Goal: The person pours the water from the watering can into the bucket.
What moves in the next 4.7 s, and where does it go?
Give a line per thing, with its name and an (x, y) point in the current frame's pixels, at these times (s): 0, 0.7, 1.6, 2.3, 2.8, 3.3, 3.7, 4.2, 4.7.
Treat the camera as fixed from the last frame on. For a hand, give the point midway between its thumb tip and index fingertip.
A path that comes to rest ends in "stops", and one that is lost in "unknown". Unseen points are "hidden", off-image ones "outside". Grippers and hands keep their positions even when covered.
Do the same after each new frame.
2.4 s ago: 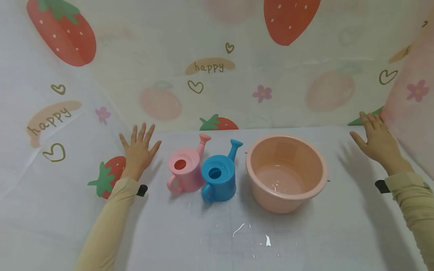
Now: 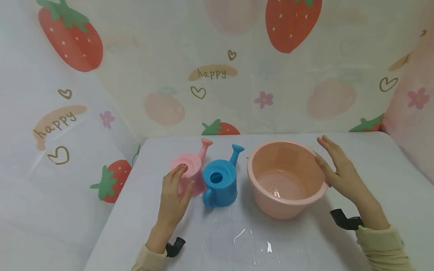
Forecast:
blue watering can: (220, 183) (220, 183) (221, 182) (221, 182) (220, 182) (220, 184) (218, 183) (212, 179) (215, 181)
left hand: (190, 172) (205, 184) (211, 189) (212, 190) (209, 190) (208, 190) (205, 190) (196, 186) (196, 187)
right hand: (308, 148) (301, 157) (298, 158) (297, 162) stops

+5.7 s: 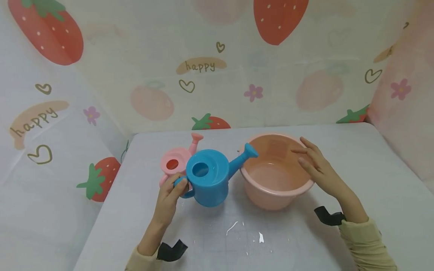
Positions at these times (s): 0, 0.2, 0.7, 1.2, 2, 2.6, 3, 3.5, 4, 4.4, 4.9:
left hand: (187, 180) (187, 179) (186, 177) (185, 174) (187, 171) (188, 167) (189, 163) (189, 160) stops

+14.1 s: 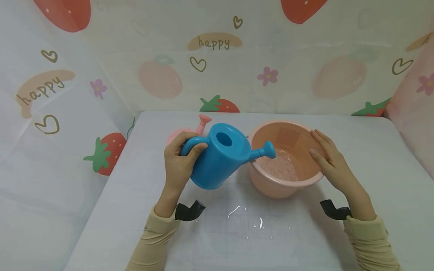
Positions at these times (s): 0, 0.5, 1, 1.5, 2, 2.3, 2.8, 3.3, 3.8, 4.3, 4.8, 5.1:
left hand: (202, 141) (202, 142) (202, 142) (202, 141) (199, 139) (199, 138) (201, 138) (201, 139) (203, 138) (203, 136) (204, 134) (206, 132)

